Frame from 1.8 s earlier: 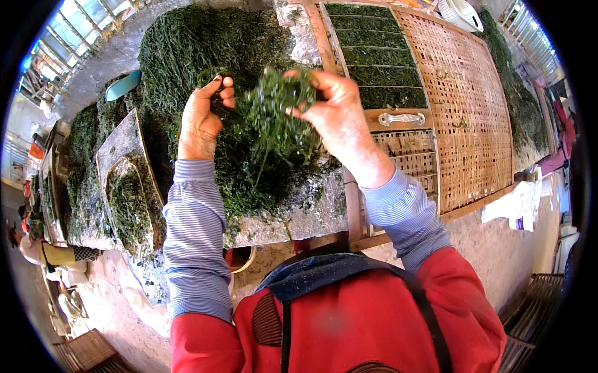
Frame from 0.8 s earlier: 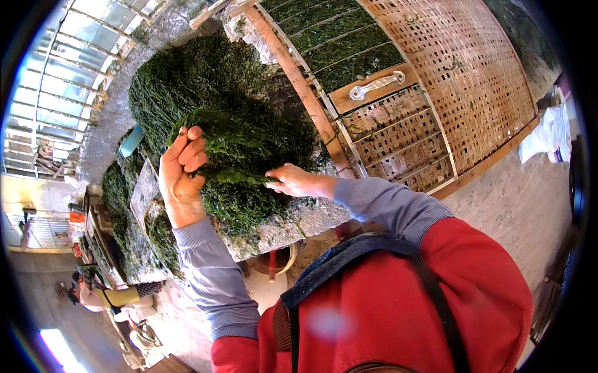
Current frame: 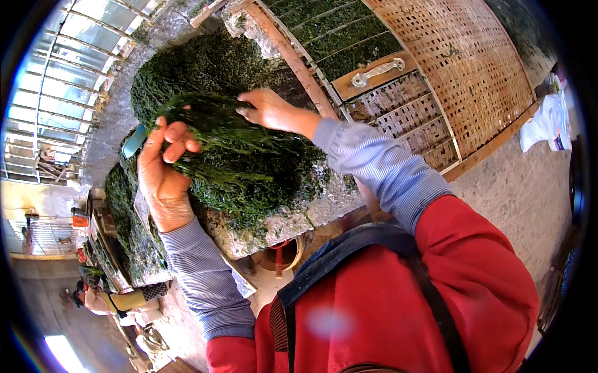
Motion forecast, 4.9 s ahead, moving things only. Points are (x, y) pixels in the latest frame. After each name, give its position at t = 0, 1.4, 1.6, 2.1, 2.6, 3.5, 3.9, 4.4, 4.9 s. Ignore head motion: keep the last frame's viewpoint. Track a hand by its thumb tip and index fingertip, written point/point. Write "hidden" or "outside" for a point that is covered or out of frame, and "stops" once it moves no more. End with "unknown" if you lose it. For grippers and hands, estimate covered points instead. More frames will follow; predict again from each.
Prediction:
bundle of green seaweed strands: (215, 126) (404, 88) (395, 96) (378, 106) (376, 112) (381, 112) (375, 112) (376, 108) (379, 101)
left hand: (156, 126)/(170, 112) (376, 108)/(371, 108) (363, 115)/(360, 119) (370, 119)/(367, 123) (302, 127)/(290, 109) (335, 129)/(338, 116) (311, 165)/(315, 154) (310, 148)/(312, 138) (342, 108)/(336, 99)
right hand: (243, 111)/(240, 105) (434, 47)/(434, 50) (446, 46)/(450, 54) (379, 98)/(387, 104) (383, 100)/(395, 104) (387, 96)/(398, 104) (382, 97)/(394, 104) (374, 98)/(386, 105) (386, 81)/(383, 84)

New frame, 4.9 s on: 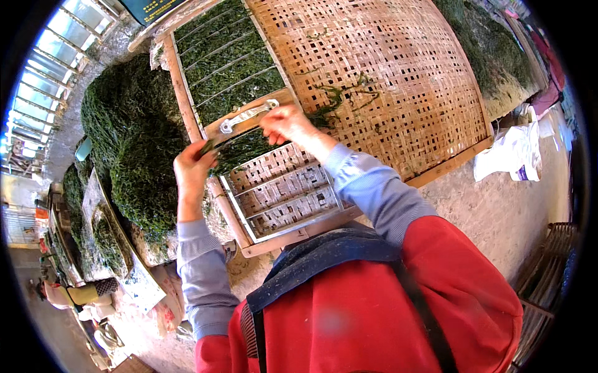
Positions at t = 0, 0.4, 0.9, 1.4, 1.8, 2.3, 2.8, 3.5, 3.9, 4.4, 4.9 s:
bundle of green seaweed strands: (252, 145) (267, 139) (263, 138) (261, 142) (260, 143) (254, 146) (254, 147) (256, 142) stops
left hand: (212, 153)/(211, 143) (259, 144)/(264, 136) (250, 161)/(255, 148) (281, 161)/(290, 137) (293, 160)/(298, 135) (299, 157)/(301, 139) (291, 152)/(294, 127) (264, 167)/(240, 152) (201, 213)/(191, 210) (185, 198)/(185, 194) (212, 158)/(212, 147)
right hand: (262, 124)/(261, 125) (311, 113)/(309, 101) (300, 142)/(297, 135) (320, 132)/(311, 107) (320, 127)/(312, 115) (294, 118)/(289, 111) (319, 109)/(316, 101) (297, 108)/(295, 101) (252, 172)/(242, 155) (238, 175)/(238, 157) (249, 166)/(249, 154)

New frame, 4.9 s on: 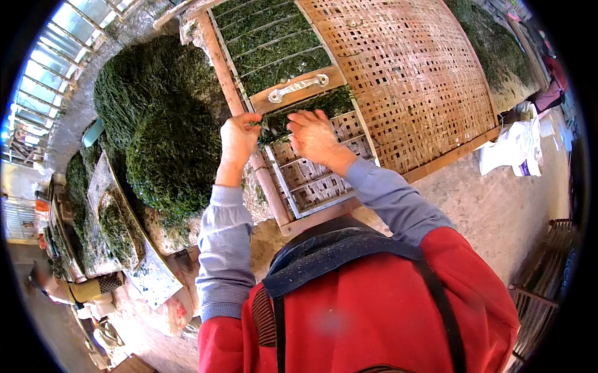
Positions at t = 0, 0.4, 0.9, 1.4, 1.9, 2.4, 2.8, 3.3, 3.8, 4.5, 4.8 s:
left hand: (257, 128)/(258, 117) (249, 139)/(247, 129) (275, 95)/(279, 81) (265, 135)/(262, 128) (265, 148)/(268, 137) (254, 130)/(256, 125) (229, 184)/(221, 174) (237, 149)/(236, 141) (273, 144)/(277, 130) (281, 143)/(285, 123) (274, 141)/(274, 120)
right hand: (294, 139)/(293, 128) (282, 157)/(272, 138) (283, 147)/(273, 138) (293, 143)/(293, 139) (288, 139)/(281, 133) (280, 148)/(273, 133) (280, 130)/(283, 129) (280, 126)/(278, 123) (305, 114)/(298, 105) (330, 124)/(321, 112) (340, 115)/(333, 103)

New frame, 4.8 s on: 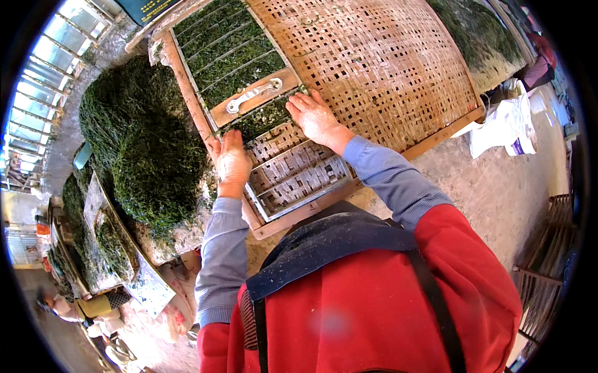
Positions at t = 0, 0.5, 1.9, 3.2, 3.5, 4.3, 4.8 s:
bundle of green seaweed strands: (263, 118) (263, 116) (251, 120) (258, 115) (253, 119) (242, 112) (242, 112)
left hand: (239, 149)/(236, 129) (216, 144)/(212, 128) (242, 125)/(242, 119) (241, 144)/(244, 129) (251, 151)/(256, 134) (201, 115)/(199, 109) (167, 204)/(157, 200)
right hand: (299, 115)/(290, 104) (258, 132)/(263, 133) (269, 139)/(263, 124) (294, 129)/(291, 123) (271, 107)/(270, 105) (283, 83)/(281, 76) (231, 111)/(226, 107)

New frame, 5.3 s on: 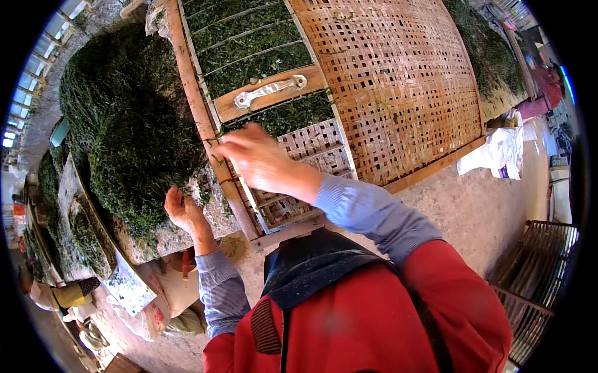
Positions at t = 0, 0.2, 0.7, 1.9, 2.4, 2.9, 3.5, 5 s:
wooden press block with metal handle: (270, 92) (270, 92) (270, 92) (267, 94) (276, 125) (274, 125) (280, 121) (280, 121)
bundle of green seaweed strands: (280, 116) (276, 121) (277, 121) (279, 125) (269, 95) stops
left hand: (187, 197)/(174, 187) (193, 187)/(181, 170) (213, 148)/(215, 142) (265, 134)/(268, 127) (266, 126)/(254, 99) (265, 128)/(252, 104) (154, 195)/(150, 184) (122, 143)/(144, 151)
right hand: (236, 161)/(221, 143) (279, 149)/(278, 129) (297, 130)/(298, 115) (259, 104)/(256, 85) (274, 130)/(268, 110) (219, 101)/(214, 73) (177, 151)/(167, 139) (141, 199)/(141, 182)

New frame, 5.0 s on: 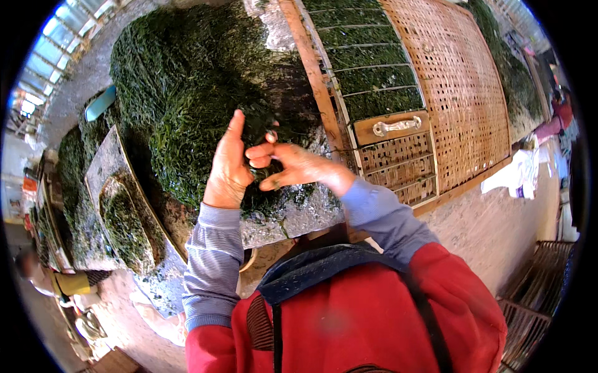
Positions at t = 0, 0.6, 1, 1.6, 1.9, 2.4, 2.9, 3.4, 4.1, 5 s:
bundle of green seaweed strands: (259, 131) (251, 153) (251, 135) (272, 205) (346, 186) (408, 140) (384, 149) (374, 157) stops
left hand: (241, 111)/(273, 125) (238, 118)/(252, 120) (196, 106)/(234, 105) (265, 210)/(275, 214) (329, 210)/(324, 210) (385, 152)/(373, 148) (368, 154)/(355, 153) (320, 172)/(319, 167) (268, 167)/(263, 153) (318, 165)/(322, 155)
right hand: (261, 178)/(252, 161) (253, 122)/(257, 119) (302, 160)/(295, 145) (269, 162)/(253, 173) (372, 139)/(362, 144) (447, 112)/(445, 114) (399, 150)/(398, 149) (382, 150)/(386, 150) stops

